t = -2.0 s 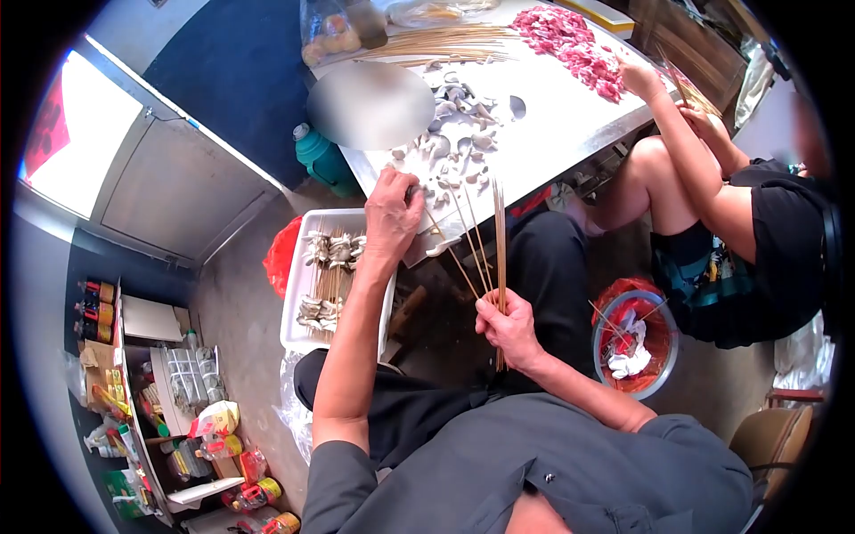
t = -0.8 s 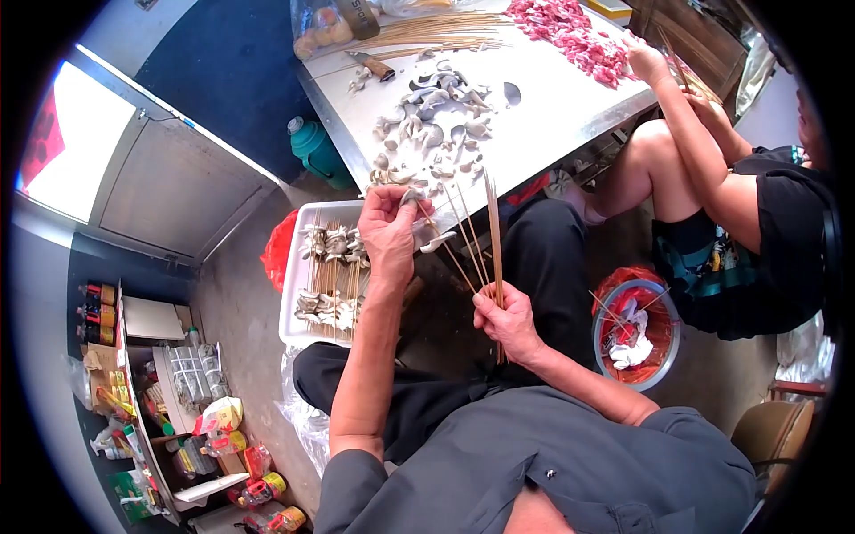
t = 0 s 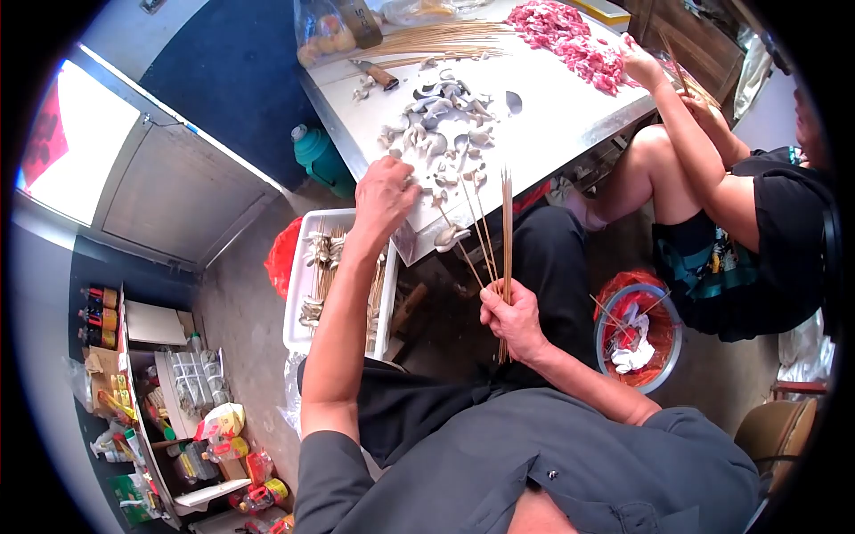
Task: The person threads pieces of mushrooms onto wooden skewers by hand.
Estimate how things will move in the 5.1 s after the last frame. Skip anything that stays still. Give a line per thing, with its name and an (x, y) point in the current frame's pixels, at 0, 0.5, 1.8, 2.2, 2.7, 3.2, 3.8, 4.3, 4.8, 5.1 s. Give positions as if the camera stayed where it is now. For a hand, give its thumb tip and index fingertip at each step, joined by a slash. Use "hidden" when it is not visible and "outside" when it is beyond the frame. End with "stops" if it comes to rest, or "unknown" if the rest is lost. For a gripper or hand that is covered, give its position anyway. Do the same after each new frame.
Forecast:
bunch of wooden skewers: (505, 267) (495, 269) (513, 265) (513, 265) (508, 269) (507, 271) (507, 273) (527, 257) stops
small pale mushroom piece: (409, 180) (408, 190) (452, 230) (453, 229) (446, 229) (443, 233) hidden hidden hidden hidden
grey-white mushroom piece: hidden hidden (438, 139) (432, 140) (421, 187) (428, 191) (445, 230) (467, 209) stops
left hand: (412, 179)/(410, 167) (397, 182)/(399, 184) (434, 141)/(442, 123) (423, 146)/(423, 142) (428, 182)/(423, 178) (428, 194)/(419, 187) (445, 210)/(437, 215) (459, 147)/(451, 141) (458, 145)/(456, 145) (447, 137)/(445, 135)
right hand: (485, 289)/(488, 298) (477, 296)/(480, 303) (494, 290)/(495, 297) (494, 289)/(496, 296) (489, 292)/(490, 299) (488, 295)/(489, 302) (486, 297)/(489, 302) (503, 277)/(504, 284) stops

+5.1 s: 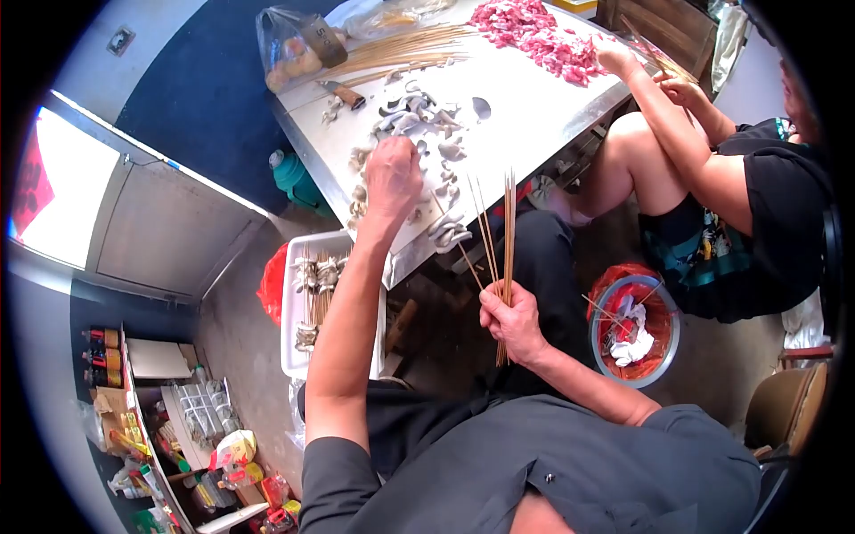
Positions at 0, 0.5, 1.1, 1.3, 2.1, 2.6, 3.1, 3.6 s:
small grey-capped mushroom piece: (415, 148) (411, 181) (422, 204) (427, 210) hidden hidden hidden hidden
grey mushroom piece: hidden hidden hidden hidden (449, 143) (420, 166) (404, 206) (411, 216)
left hand: (415, 155)/(412, 153) (403, 178)/(407, 177) (408, 196)/(415, 200) (413, 203)/(417, 205) (453, 149)/(452, 141) (416, 154)/(418, 150) (408, 182)/(413, 183) (411, 188)/(415, 194)

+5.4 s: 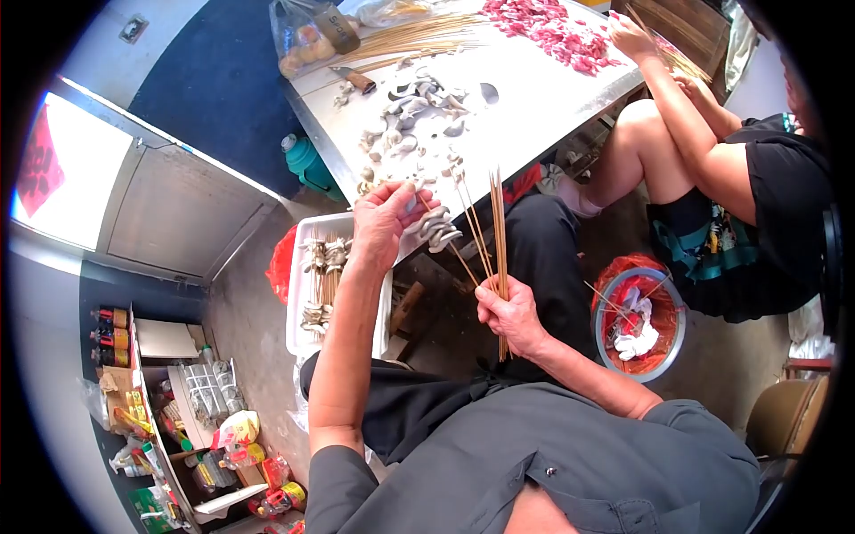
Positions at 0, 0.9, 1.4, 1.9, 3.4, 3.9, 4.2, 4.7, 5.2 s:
bunch of wooden skewers: hidden (496, 278) (505, 251) (506, 251) (505, 252) (501, 253) (500, 255) (497, 257) (494, 260)
grey mushroom piece: (410, 204) (440, 239) hidden hidden hidden hidden hidden hidden hidden
small pale mushroom piece: hidden hidden hidden hidden (401, 144) (407, 166) (420, 180) (409, 182) (417, 197)
left hand: (408, 183)/(413, 185) (440, 231)/(437, 232) (401, 143)/(399, 134) (401, 156)/(403, 149) (391, 145)/(402, 136) (401, 161)/(395, 160) (415, 181)/(409, 179) (400, 186)/(394, 182) (411, 197)/(403, 199)

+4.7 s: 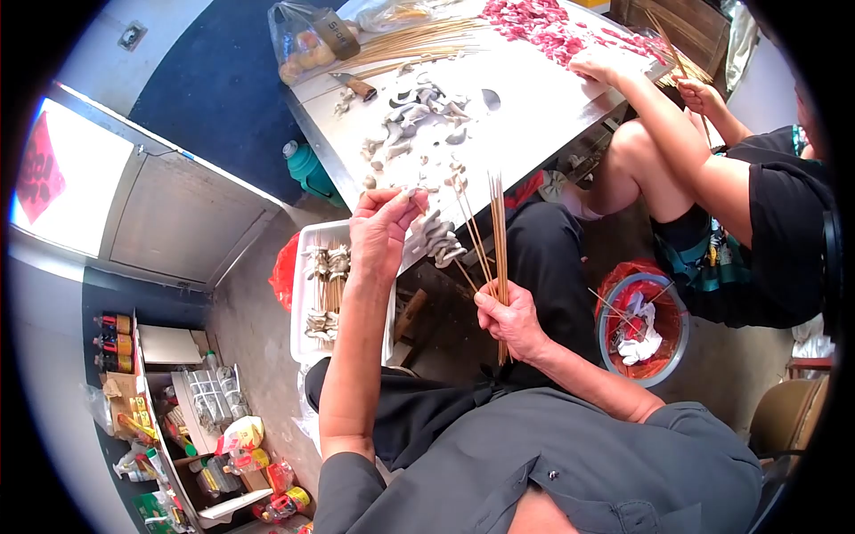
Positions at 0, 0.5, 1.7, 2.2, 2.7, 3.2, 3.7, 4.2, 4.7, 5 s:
bunch of wooden skewers: (500, 268) (497, 271) (510, 252) (515, 251) (511, 253) (509, 254) (507, 251) (506, 254) (501, 270) (492, 287)
small pale mushroom piece: (412, 194) (420, 209) hidden hidden hidden hidden hidden hidden hidden hidden
grey-capped mushroom piece: hidden hidden hidden (458, 124) (436, 139) (420, 117) hidden hidden hidden hidden
long grey-white mushroom piece: hidden hidden hidden hidden hidden hidden (449, 93) (416, 117) (412, 199) (421, 224)
left hand: (402, 197)/(396, 193) (414, 209)/(406, 210) (430, 187)/(428, 190) (465, 133)/(452, 128) (432, 135)/(436, 134) (428, 116)/(430, 114) (436, 89)/(449, 86) (420, 122)/(421, 112) (414, 203)/(417, 191) (414, 226)/(415, 218)

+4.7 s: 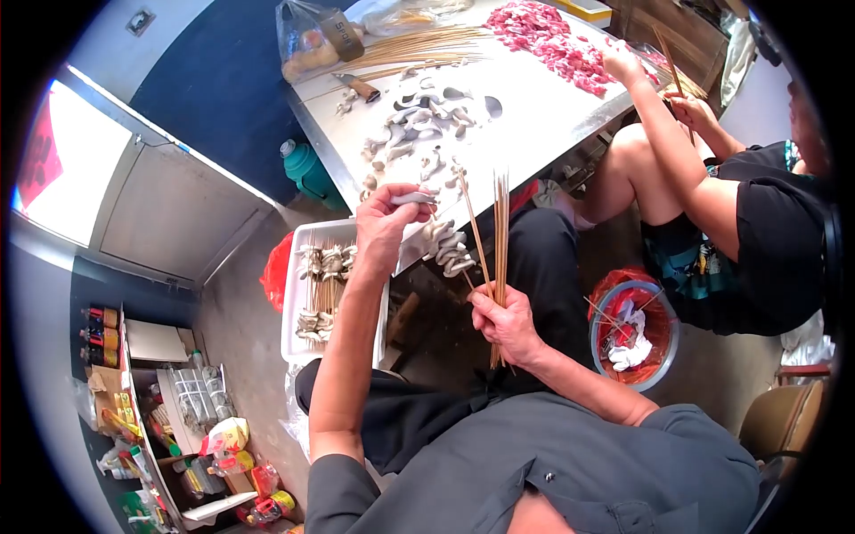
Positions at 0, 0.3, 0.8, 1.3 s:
bunch of wooden skewers: (500, 271) (490, 288) stops
long grey-white mushroom piece: (414, 199) (422, 224) (411, 225) (423, 251)
left hand: (417, 203)/(419, 190) (416, 225)/(417, 217) (402, 232)/(397, 223) (423, 264)/(412, 251)
right hand: (477, 296)/(476, 300) (470, 312)/(469, 315) (465, 313)/(465, 317) (465, 317)/(465, 320)

